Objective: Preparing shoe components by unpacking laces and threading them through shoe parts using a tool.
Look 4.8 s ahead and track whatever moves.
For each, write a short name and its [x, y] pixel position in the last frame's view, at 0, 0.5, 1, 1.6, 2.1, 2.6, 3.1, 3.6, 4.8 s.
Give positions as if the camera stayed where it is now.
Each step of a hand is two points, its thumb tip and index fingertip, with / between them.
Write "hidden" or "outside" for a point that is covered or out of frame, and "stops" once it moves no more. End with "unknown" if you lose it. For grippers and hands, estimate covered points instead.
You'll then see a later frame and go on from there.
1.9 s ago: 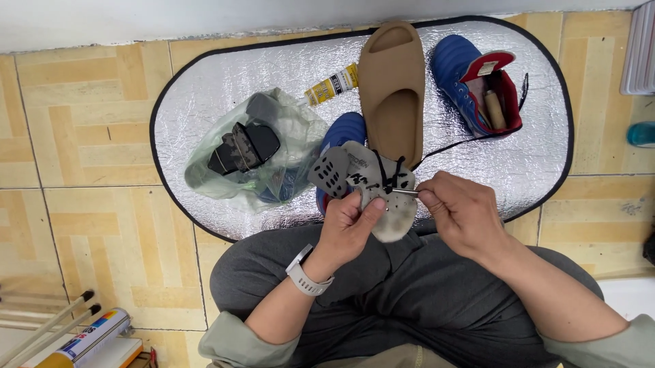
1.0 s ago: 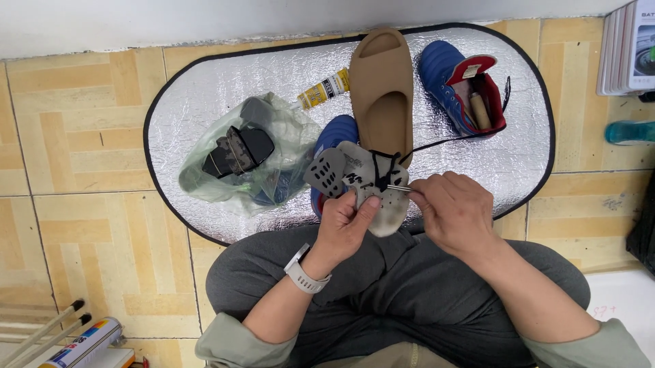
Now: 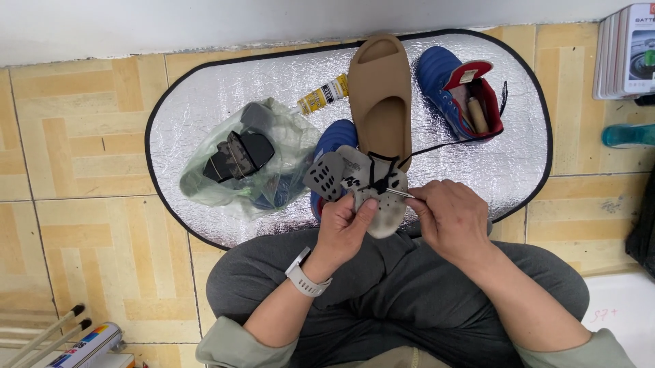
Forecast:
metal tweezers: [403, 194] [404, 197] [412, 202] [404, 198] [442, 184] [399, 196] [392, 194] stops
left hand: [372, 201]/[375, 219] [371, 202]/[374, 219] [371, 200]/[372, 219] [371, 200]/[374, 217] [370, 199]/[371, 212] [358, 192]/[366, 202] [363, 194]/[371, 205] stops
right hand: [409, 197]/[412, 192] [408, 198]/[408, 195] [409, 202]/[414, 198] [408, 201]/[414, 199] [463, 188]/[455, 181] [407, 202]/[406, 193] [400, 199]/[399, 189] [400, 201]/[395, 194] [403, 201]/[391, 205]

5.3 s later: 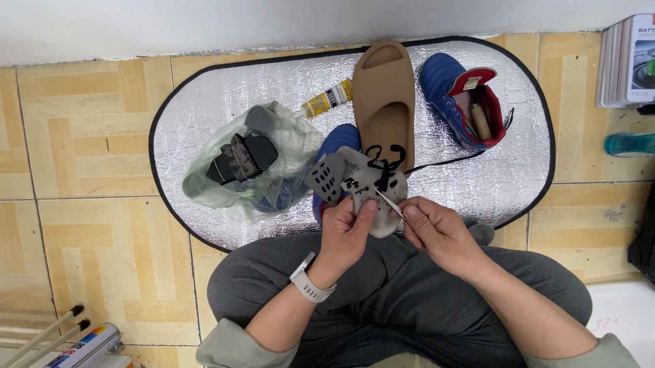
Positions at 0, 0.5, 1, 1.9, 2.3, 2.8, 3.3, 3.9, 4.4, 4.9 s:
right hand: [415, 204]/[394, 220] [411, 203]/[398, 217] [403, 203]/[396, 193] [405, 210]/[399, 201] [407, 209]/[389, 213] [402, 211]/[389, 204] [399, 211]/[390, 198] [411, 203]/[395, 204] stops

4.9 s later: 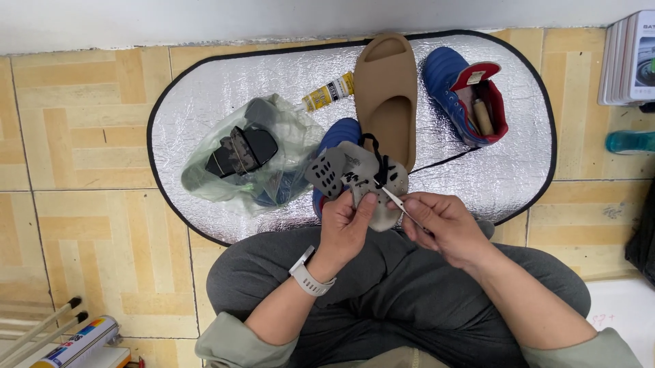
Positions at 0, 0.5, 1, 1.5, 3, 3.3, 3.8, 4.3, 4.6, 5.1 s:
metal tweezers: [398, 202] [390, 199] [387, 192] [383, 193] [387, 193] [399, 203] [400, 204] [401, 203] [382, 189] [385, 191]
right hand: [414, 199]/[396, 203] [410, 200]/[390, 202] [399, 203]/[394, 187] [402, 205]/[393, 192] [404, 208]/[401, 193] [414, 200]/[393, 203] [414, 200]/[393, 204] [415, 199]/[395, 200] [403, 205]/[394, 190] [404, 204]/[396, 189]

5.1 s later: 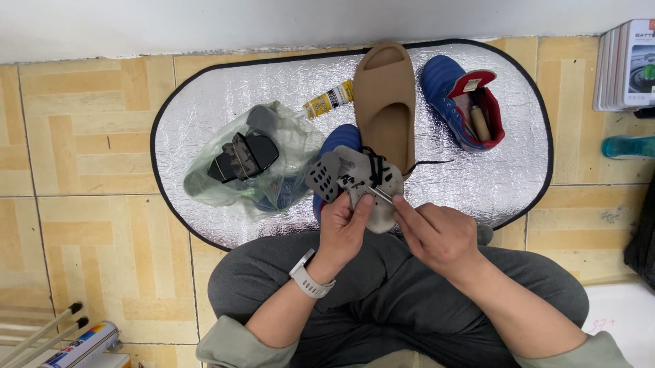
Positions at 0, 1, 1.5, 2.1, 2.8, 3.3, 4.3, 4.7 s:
right hand: [402, 209]/[394, 195] [404, 212]/[394, 200] [411, 207]/[390, 209] [398, 211]/[387, 194] [413, 209]/[393, 204] [411, 208]/[389, 204] [406, 213]/[391, 198] [400, 210]/[392, 194]

